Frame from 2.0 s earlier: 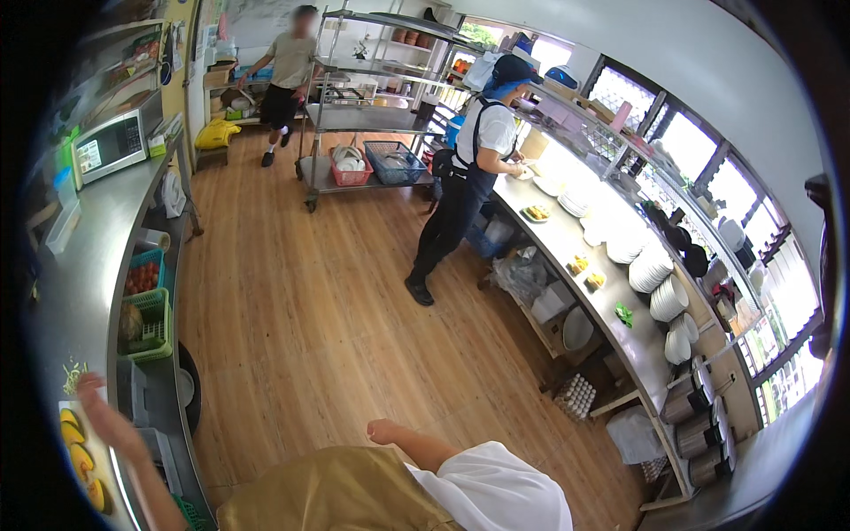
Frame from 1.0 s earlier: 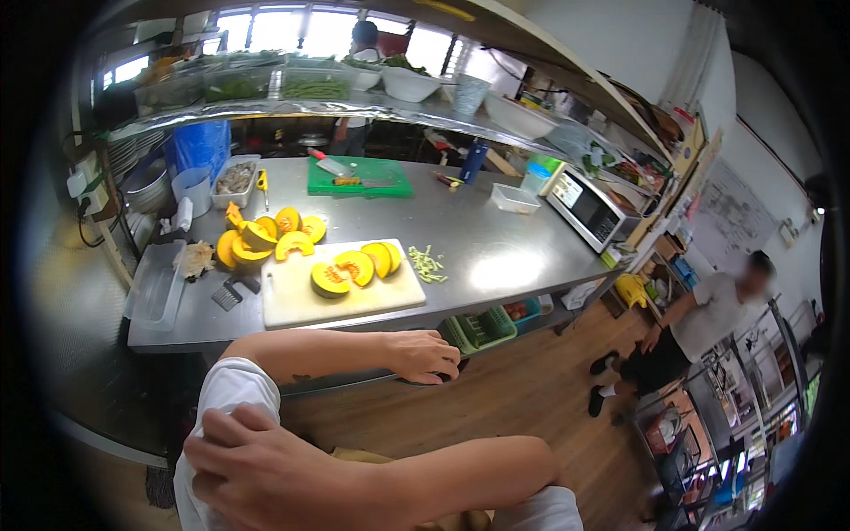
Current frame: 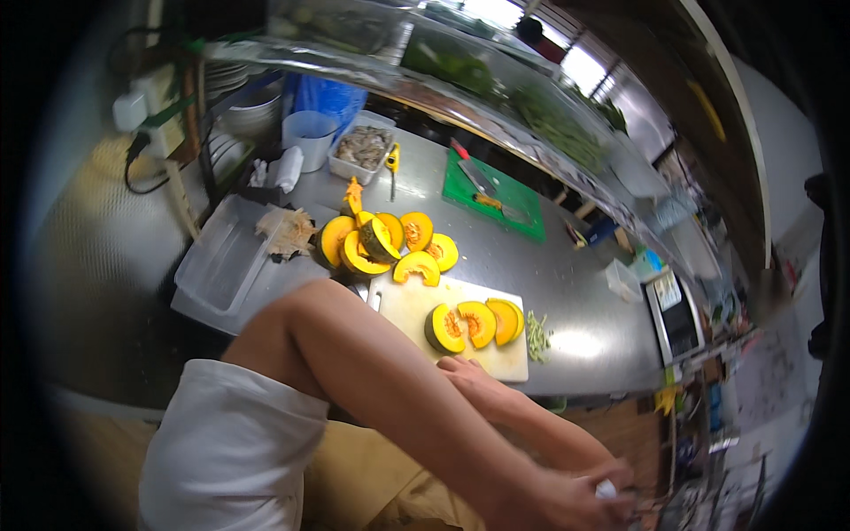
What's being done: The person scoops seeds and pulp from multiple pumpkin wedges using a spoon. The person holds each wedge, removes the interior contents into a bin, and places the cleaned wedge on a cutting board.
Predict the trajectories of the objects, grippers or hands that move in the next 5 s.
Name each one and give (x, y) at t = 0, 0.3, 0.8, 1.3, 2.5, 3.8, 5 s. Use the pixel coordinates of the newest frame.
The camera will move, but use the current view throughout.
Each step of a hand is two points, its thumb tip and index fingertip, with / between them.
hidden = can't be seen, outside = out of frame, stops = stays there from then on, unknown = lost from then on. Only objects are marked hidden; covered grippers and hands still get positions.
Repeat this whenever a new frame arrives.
metal spoon: hidden hidden hidden hidden (381, 102) (539, 316) (470, 301)
black-handled crinkle cutter: (330, 298) (330, 298) (330, 298) (330, 298) (330, 298) (302, 157) hidden
pumpkin wedge: (478, 323) (478, 323) (478, 323) (478, 323) (478, 323) (478, 323) (427, 311)
thick seedy pumpkin wedge: (445, 329) (445, 329) (445, 329) (445, 329) (445, 329) (445, 329) (402, 291)
left hand: outside (594, 517)/(608, 508) (605, 415)/(628, 398) (243, 331)/(234, 317) (256, 295)/(256, 280) (297, 151)/(292, 140) (397, 332)/(415, 317)
right hand: (431, 400)/(423, 382) (445, 332)/(438, 314) (484, 188)/(484, 188) (358, 207)/(354, 200) (411, 124)/(413, 116) (532, 341)/(528, 339) (468, 321)/(463, 327)

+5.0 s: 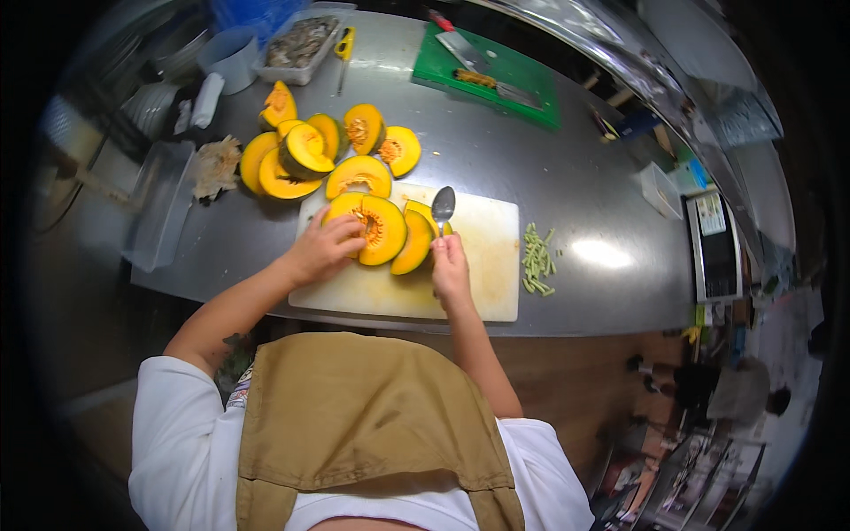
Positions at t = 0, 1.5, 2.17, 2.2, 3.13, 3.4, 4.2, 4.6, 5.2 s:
metal spoon: (442, 212) (400, 220) (509, 253) (510, 244) (183, 282) (157, 316) (132, 318) (135, 316) (144, 327)
pumpkin wedge: (382, 230) (284, 211) (291, 203) (291, 203) (195, 318) (175, 337) (156, 350) stops
thick seedy pumpkin wedge: (344, 210) (276, 232) stops
left hand: (345, 261)/(363, 242) (313, 281)/(302, 260) (312, 248)/(296, 223) (314, 237)/(293, 208) (171, 334)/(185, 318) (156, 356)/(162, 340) (137, 369)/(141, 347) (135, 367)/(139, 345) (133, 359)/(139, 341)
right hand: (438, 240)/(433, 246) (417, 238)/(422, 242) (512, 272)/(512, 270) (514, 267)/(514, 263) (190, 280)/(187, 271) (159, 312)/(157, 303) (132, 321)/(134, 313) (136, 321)/(140, 314) (150, 336)/(150, 334)

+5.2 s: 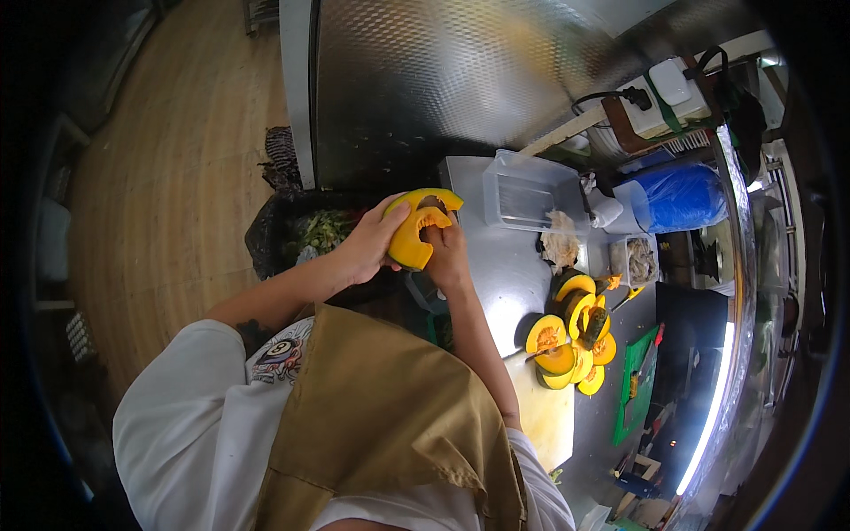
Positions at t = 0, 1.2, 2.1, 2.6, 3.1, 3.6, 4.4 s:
metal spoon: (433, 207) (388, 275) (518, 376) (465, 239) (405, 185) (409, 186) hidden
pumpkin wedge: (409, 227) (371, 206) (533, 263) stops
thick seedy pumpkin wedge: (546, 335) (546, 335) (540, 341) (454, 245) (363, 209) (387, 217) (361, 227)
left hand: (405, 202)/(416, 200) (375, 197)/(379, 181) (539, 333)/(539, 310) (439, 215)/(450, 206) (342, 191)/(354, 184) (368, 192)/(380, 185) (357, 201)/(364, 205)
right hand: (428, 220)/(422, 212) (402, 288)/(404, 279) (514, 381)/(512, 384) (487, 255)/(484, 233) (412, 192)/(413, 184) (392, 207)/(412, 194) (353, 255)/(356, 262)

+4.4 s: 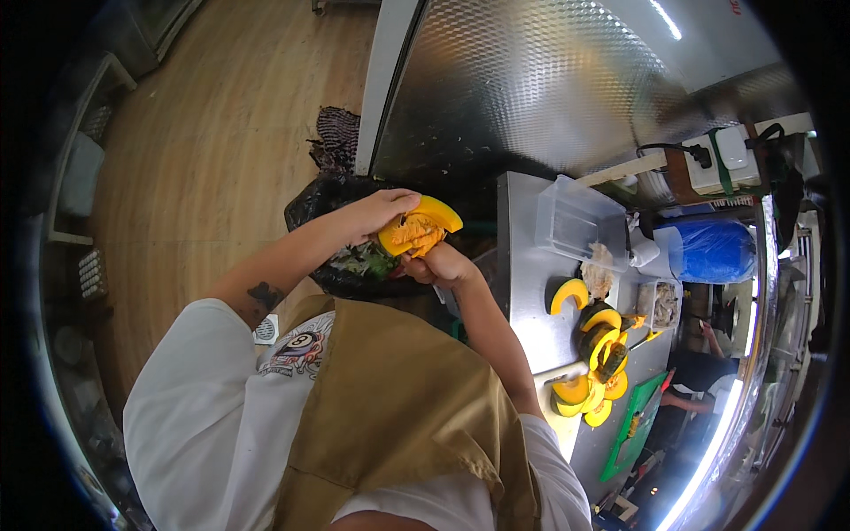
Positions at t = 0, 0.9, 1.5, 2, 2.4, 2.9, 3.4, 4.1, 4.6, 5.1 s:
metal spoon: hidden (377, 250) (579, 392) (579, 390) (556, 326) (488, 225) (463, 218) (533, 304) (565, 347) (571, 408)
thick seedy pumpkin wedge: (417, 224) (326, 218) (560, 299) (571, 312) stops
thin pumpkin wedge: (572, 390) (572, 390) (565, 386) (555, 392) (516, 309) (452, 229) (442, 230) (372, 197) (521, 293) (564, 347)
large pumpkin wedge: (574, 406) (574, 406) (574, 406) (574, 406) (574, 406) (574, 406) (574, 406) (574, 406) (574, 406) (553, 400)
left hand: (419, 198)/(422, 203) (323, 203)/(313, 196) (557, 305)/(573, 285) (542, 365)/(535, 364) (527, 290)/(527, 310) (443, 209)/(454, 209) (439, 205)/(449, 204) (369, 196)/(372, 184) (526, 290)/(533, 277) (562, 360)/(571, 348)
right hand: (404, 250)/(406, 258) (380, 252)/(386, 253) (568, 383)/(585, 392) (567, 388)/(574, 402) (529, 315)/(534, 310) (501, 231)/(506, 228) (469, 224)/(466, 219) (393, 245)/(393, 243) (547, 350)/(567, 349) (563, 406)/(565, 415)

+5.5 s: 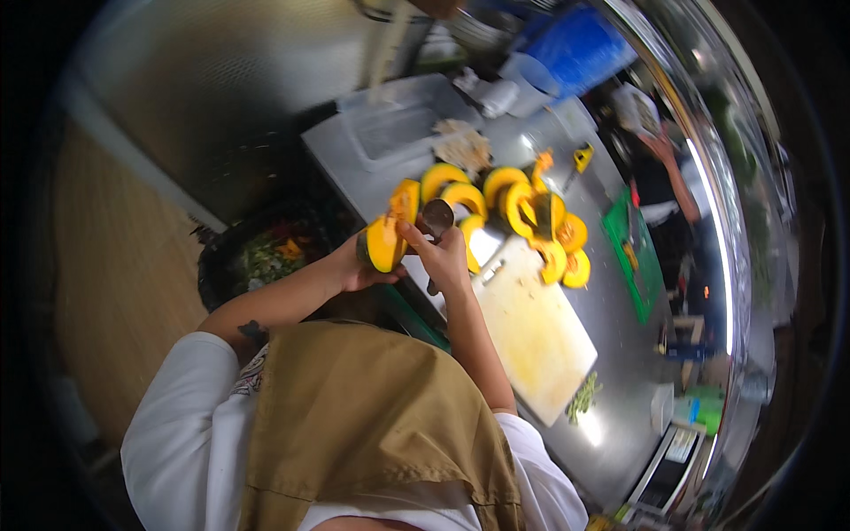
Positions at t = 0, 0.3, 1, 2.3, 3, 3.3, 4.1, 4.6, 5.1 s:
metal spoon: (437, 222) (321, 183) (279, 190) (258, 192) (247, 243) (298, 286) (494, 236) (567, 254) (569, 259)
large pumpkin wedge: (390, 228) (289, 223) (279, 232) (260, 211) (259, 240) (261, 256) (406, 204) (471, 205) (466, 210)
left hand: (385, 210)/(411, 231) (265, 211)/(283, 210) (251, 219)/(267, 209) (235, 204)/(249, 202) (240, 219)/(254, 219) (248, 243)/(260, 247) (395, 197)/(397, 178) (463, 217)/(467, 181) (428, 244)/(431, 230)
right hand: (404, 227)/(411, 220) (333, 186)/(334, 177) (290, 200)/(293, 191) (267, 217)/(264, 193) (262, 266)/(265, 269) (255, 267)/(260, 273) (476, 253)/(490, 243) (552, 266)/(564, 267) (552, 268)/(566, 270)

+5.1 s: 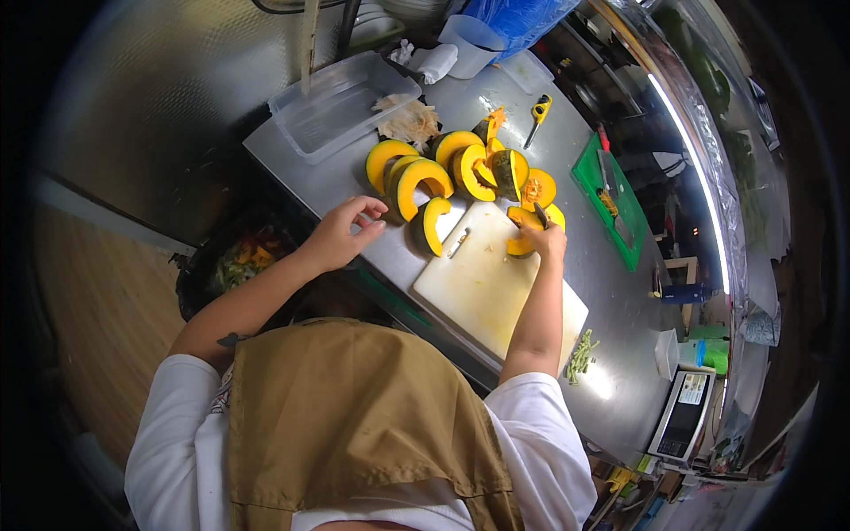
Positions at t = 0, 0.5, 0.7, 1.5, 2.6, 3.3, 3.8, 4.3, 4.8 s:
metal spoon: (542, 216) (325, 189) (274, 175) (213, 210) (228, 241) (230, 222) (202, 179) (206, 187) (202, 214)
curved pumpkin wedge: (523, 228) (299, 214) (257, 221) (222, 242) (227, 258) (191, 241) (192, 237) (192, 239) (196, 255)
left hand: (380, 227)/(382, 211) (278, 194)/(324, 193) (242, 213)/(271, 209) (195, 235)/(216, 221) (205, 241)/(226, 236) (172, 255)/(183, 232) (187, 242)/(190, 218) (184, 243)/(181, 217) (180, 247)/(187, 225)
right hand: (525, 229)/(541, 228) (300, 214)/(315, 201) (275, 188)/(279, 175) (223, 213)/(228, 206) (235, 254)/(233, 261) (226, 223)/(224, 232) (202, 180)/(207, 177) (202, 202)/(208, 190) (220, 247)/(199, 226)

